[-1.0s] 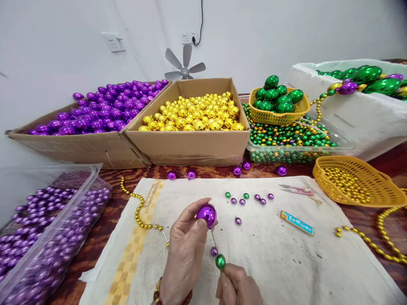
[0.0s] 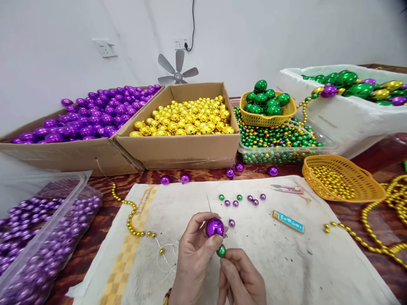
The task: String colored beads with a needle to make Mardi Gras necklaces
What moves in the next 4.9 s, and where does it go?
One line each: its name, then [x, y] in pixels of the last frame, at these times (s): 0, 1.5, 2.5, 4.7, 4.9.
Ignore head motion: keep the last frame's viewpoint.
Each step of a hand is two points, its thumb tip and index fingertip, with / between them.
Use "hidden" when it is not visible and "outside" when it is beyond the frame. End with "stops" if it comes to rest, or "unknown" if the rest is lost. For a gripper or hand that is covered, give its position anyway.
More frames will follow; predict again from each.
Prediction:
long thin needle: [212, 215] [258, 224] [254, 223] hidden hidden
large purple bead: [215, 229] [263, 238] [260, 239] hidden hidden
small green bead: [221, 251] [270, 258] [267, 258] hidden hidden
left hand: [219, 232]/[213, 217] [232, 192]/[236, 191] [227, 189]/[228, 189] [239, 192]/[243, 188] [240, 192]/[243, 188]
right hand: [225, 258]/[218, 264] [275, 266]/[275, 280] [274, 265]/[271, 281] unknown

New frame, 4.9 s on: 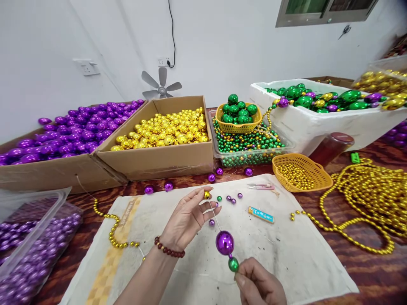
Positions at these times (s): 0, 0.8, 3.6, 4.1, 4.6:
long thin needle: hidden [245, 230] hidden [246, 192] [229, 205]
large purple bead: hidden [228, 254] hidden [128, 233] [128, 233]
small green bead: hidden [216, 266] hidden [118, 235] [118, 235]
small gold bead: [207, 195] hidden hidden [137, 239] [137, 239]
large green bead: hidden hidden [251, 122] [231, 221] [206, 221]
left hand: [207, 193]/[211, 189] [241, 232]/[245, 240] [252, 112]/[254, 117] [225, 225]/[229, 204] [207, 234]/[206, 209]

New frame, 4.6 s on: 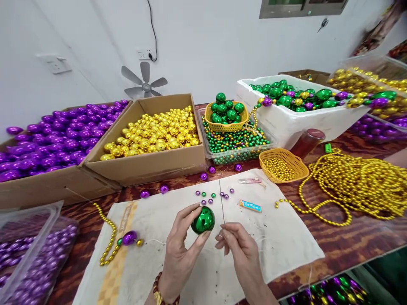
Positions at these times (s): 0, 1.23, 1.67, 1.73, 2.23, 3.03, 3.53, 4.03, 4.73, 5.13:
long thin needle: [222, 203] [207, 238] [207, 239] [208, 239] [208, 240] [202, 218] [220, 215] [213, 221] [211, 223] [206, 223]
large green bead: [203, 220] [189, 212] [191, 221] [191, 221] [187, 218] [201, 219] [226, 228] [220, 235] [217, 236] [205, 230]
small light purple bead: [203, 202] [203, 202] [203, 202] [203, 202] [203, 202] [203, 202] [204, 201] [199, 202] [201, 204] [205, 218]
left hand: [204, 231]/[202, 210] [183, 216]/[182, 198] [192, 231]/[185, 207] [192, 232]/[184, 207] [185, 226]/[178, 204] [203, 225]/[198, 207] [208, 202]/[209, 199] [198, 200]/[202, 195] [199, 203]/[203, 197] [207, 211]/[212, 213]
right hand: [226, 231]/[221, 228] [213, 252]/[208, 259] unknown

